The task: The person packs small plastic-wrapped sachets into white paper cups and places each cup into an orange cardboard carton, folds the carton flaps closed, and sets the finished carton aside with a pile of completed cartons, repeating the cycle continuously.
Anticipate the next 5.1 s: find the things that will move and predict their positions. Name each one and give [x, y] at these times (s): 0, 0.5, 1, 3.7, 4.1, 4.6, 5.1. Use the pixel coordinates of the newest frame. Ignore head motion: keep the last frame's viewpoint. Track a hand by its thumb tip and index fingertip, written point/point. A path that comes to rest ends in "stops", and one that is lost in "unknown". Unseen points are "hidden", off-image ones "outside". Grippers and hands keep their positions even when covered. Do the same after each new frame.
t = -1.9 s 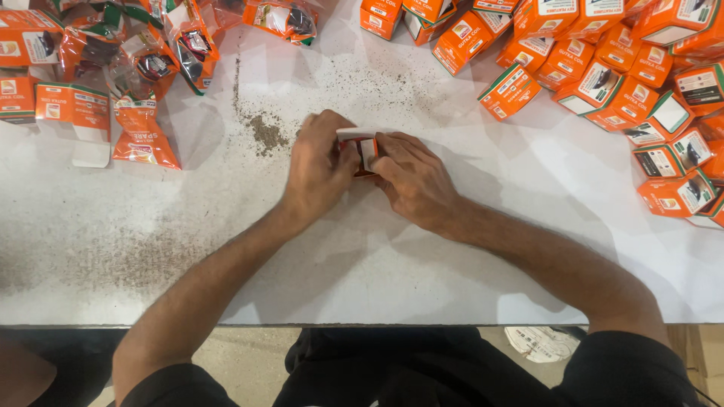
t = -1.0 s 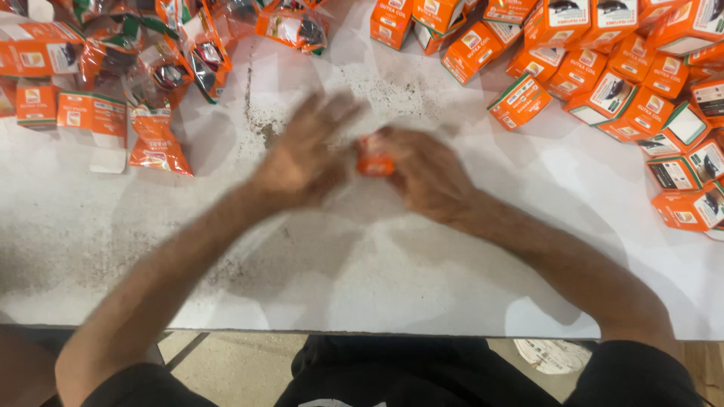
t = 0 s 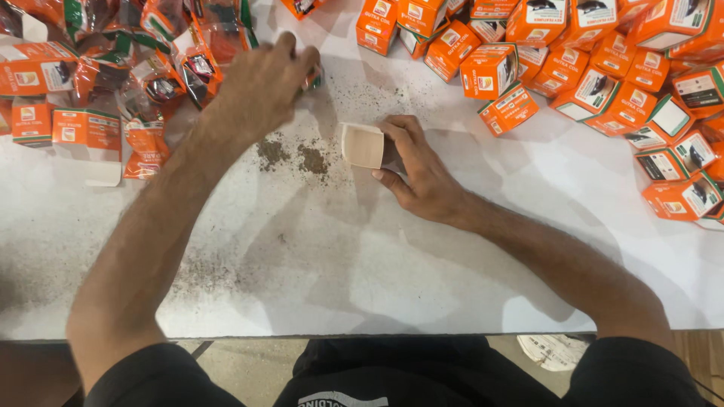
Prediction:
orange carton: [363, 146] [360, 159] [350, 159] [491, 47] stops
orange carton: hidden hidden hidden hidden [360, 161] [377, 158] [362, 148]
orange and green plastic sachet: [305, 75] [354, 164] [352, 163] hidden hidden hidden hidden
orange and green plastic sachet: [153, 86] [153, 86] [153, 86] hidden [182, 64] [363, 179] [368, 157]
left hand: [288, 88]/[304, 61] [351, 170]/[347, 164] [346, 153]/[328, 126] unknown
right hand: [374, 172]/[378, 124] [372, 189]/[367, 144] [368, 191]/[371, 137] [362, 179]/[398, 103] [363, 179]/[364, 140] [367, 181]/[372, 142] [370, 181]/[369, 136]

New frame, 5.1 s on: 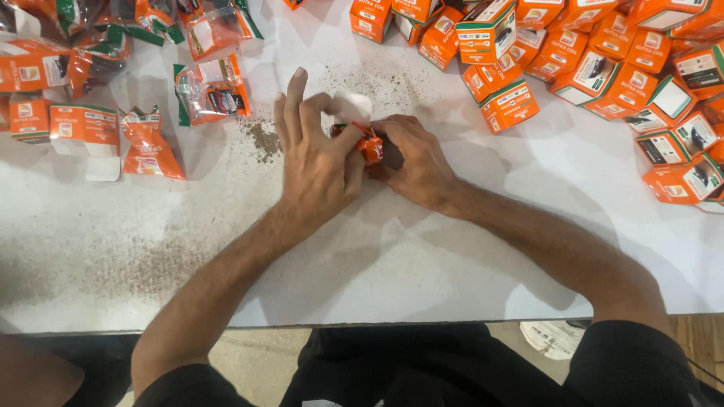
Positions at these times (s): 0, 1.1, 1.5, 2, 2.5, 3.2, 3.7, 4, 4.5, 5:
orange carton: [360, 138] [338, 140] [347, 142] [358, 142] [364, 140] [454, 19] [415, 82] stops
orange carton: [85, 130] [85, 130] [85, 130] [85, 130] [85, 130] [83, 120] [344, 151] [357, 155] [359, 153] [353, 145]
orange and green plastic sachet: [364, 145] [338, 136] hidden hidden hidden hidden hidden hidden hidden hidden
orange and green plastic sachet: [212, 90] [212, 90] [212, 90] [212, 90] [212, 90] [212, 90] [212, 90] [242, 103] [357, 154] [356, 148]
left hand: [350, 152]/[359, 131] [325, 147]/[335, 136] [344, 141]/[347, 120] [361, 163]/[358, 142] [359, 160]/[358, 147] [133, 131]/[67, 108] [290, 142]/[303, 106] [246, 118]/[249, 88] [360, 170]/[357, 145] [351, 143]/[347, 135]
right hand: [368, 170]/[366, 125] [367, 165]/[350, 125] [360, 166]/[364, 144] [368, 164]/[377, 128] [368, 165]/[366, 106] [383, 124]/[424, 61] [356, 179]/[345, 125] [363, 180]/[362, 131] [369, 178]/[373, 133] [366, 178]/[373, 125]

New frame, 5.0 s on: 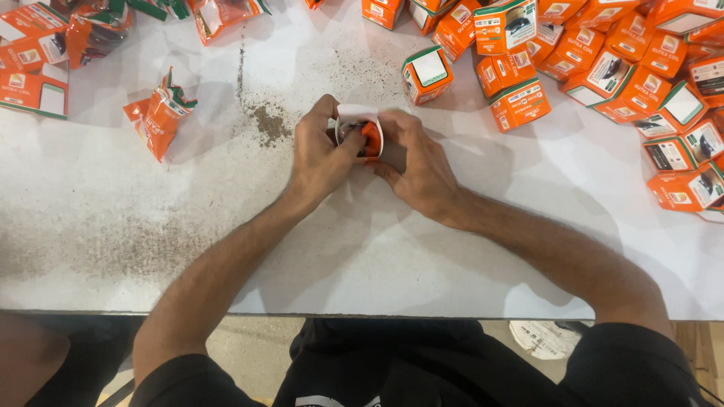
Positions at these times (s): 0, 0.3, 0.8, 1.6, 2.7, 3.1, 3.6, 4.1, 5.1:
orange carton: [359, 135] [356, 136] [362, 149] [435, 44] [465, 10] stops
orange carton: [34, 93] [34, 93] [34, 93] [34, 93] [363, 145] [359, 138] [352, 142] [346, 136] [361, 148]
orange and green plastic sachet: [159, 116] [159, 116] [159, 116] [159, 116] [299, 150] [350, 143] [351, 146] [344, 141] hidden
left hand: [356, 133]/[352, 125] [349, 147]/[350, 131] [353, 161]/[364, 133] [212, 136]/[177, 109] [303, 168]/[304, 143] [365, 167]/[356, 146] [354, 148]/[334, 111] [351, 144]/[344, 127] [357, 165]/[358, 147]
right hand: [369, 170]/[379, 116] [371, 167]/[363, 127] [375, 167]/[382, 138] [404, 98]/[462, 39] [362, 174]/[360, 126] [365, 171]/[366, 132] [362, 174]/[366, 124] [356, 193]/[362, 129] [366, 164]/[381, 137]

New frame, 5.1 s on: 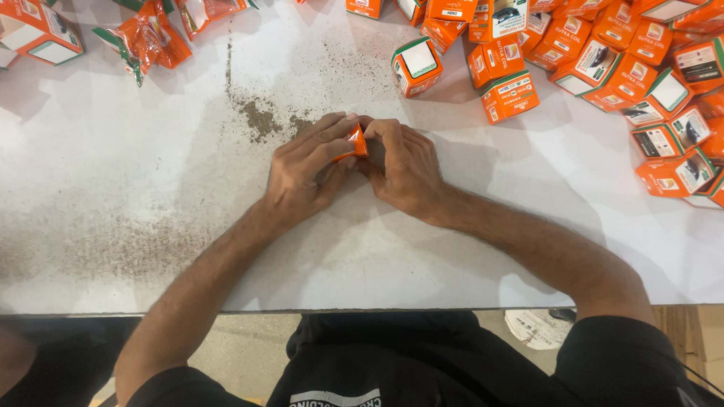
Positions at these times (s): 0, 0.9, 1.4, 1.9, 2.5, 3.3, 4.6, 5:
orange carton: [40, 31] [18, 60] [340, 146] [347, 147] [348, 152] [336, 148] [347, 150] [362, 118]
orange carton: hidden hidden [254, 100] [254, 100] [254, 100] [254, 100] [254, 100] [234, 128]
orange and green plastic sachet: [145, 41] [145, 41] [145, 41] [157, 43] [347, 151] [327, 143] hidden hidden
left hand: [349, 161]/[349, 143] [75, 64]/outside [276, 144]/[262, 74] [162, 76]/[149, 31] [346, 169]/[344, 147] [337, 143]/[337, 130] [345, 169]/[340, 161] [308, 166]/[299, 136]
right hand: [357, 160]/[371, 133] [371, 116]/[421, 55] [355, 177]/[343, 126] [352, 177]/[359, 123] [358, 180]/[355, 134] [354, 177]/[351, 138] [360, 174]/[366, 144] [366, 135]/[375, 93]

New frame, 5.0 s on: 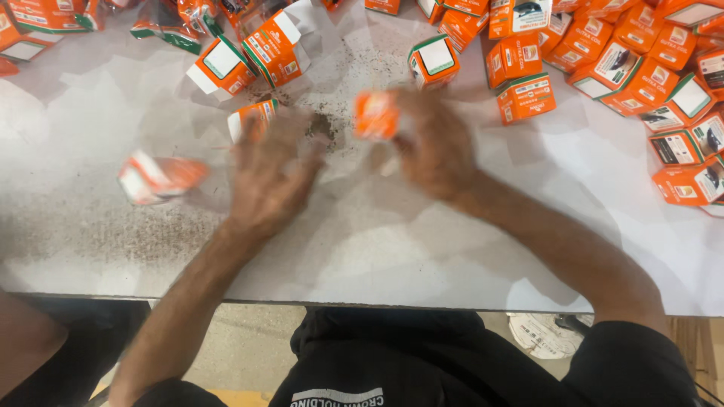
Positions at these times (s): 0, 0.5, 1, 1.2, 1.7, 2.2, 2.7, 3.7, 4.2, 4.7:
orange carton: [377, 115] [449, 16] stops
orange carton: [255, 120] [383, 107] [375, 133] [383, 139] [370, 140] [370, 139] [363, 140] [352, 142] [363, 152] [365, 150]
orange and green plastic sachet: hidden hidden hidden [338, 131] [365, 156] [371, 146] [362, 150] hidden hidden hidden
left hand: [320, 162]/[312, 132] [330, 71]/[352, 35] unknown
right hand: [379, 133]/[391, 90] [385, 146]/[378, 105] [370, 168]/[379, 121] [370, 173]/[378, 129] [375, 179]/[380, 134] [371, 172]/[386, 126] [371, 166]/[374, 134] [361, 172]/[352, 128] [370, 172]/[387, 147] [367, 175]/[370, 123]

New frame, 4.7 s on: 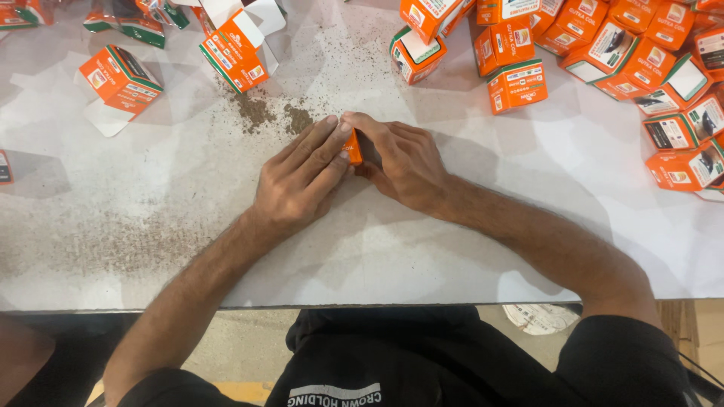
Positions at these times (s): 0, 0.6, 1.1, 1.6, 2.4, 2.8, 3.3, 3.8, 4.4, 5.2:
orange carton: [348, 146] [380, 106] [466, 125] stops
orange carton: [236, 54] [236, 54] [352, 114] [337, 144] [334, 136] [333, 136] [329, 136] [336, 143] [344, 154] hidden
orange and green plastic sachet: [124, 20] [124, 20] [124, 20] [108, 5] [336, 143] [338, 134] [328, 139] hidden hidden hidden
left hand: [350, 164]/[340, 154] [315, 134]/[304, 107] [240, 90]/[238, 54] [134, 13]/outside [337, 152]/[337, 132] [328, 132]/[329, 123] [313, 126]/[332, 120] [338, 163]/[337, 133] [343, 181]/[339, 161] [214, 10]/[212, 10]
right hand: [353, 169]/[352, 117] [375, 118]/[375, 81] [352, 151]/[359, 97] [345, 174]/[344, 125] [353, 168]/[347, 121] [349, 164]/[358, 106] [348, 156]/[331, 123] [352, 157]/[357, 123] [355, 168]/[339, 115] [334, 166]/[371, 69]

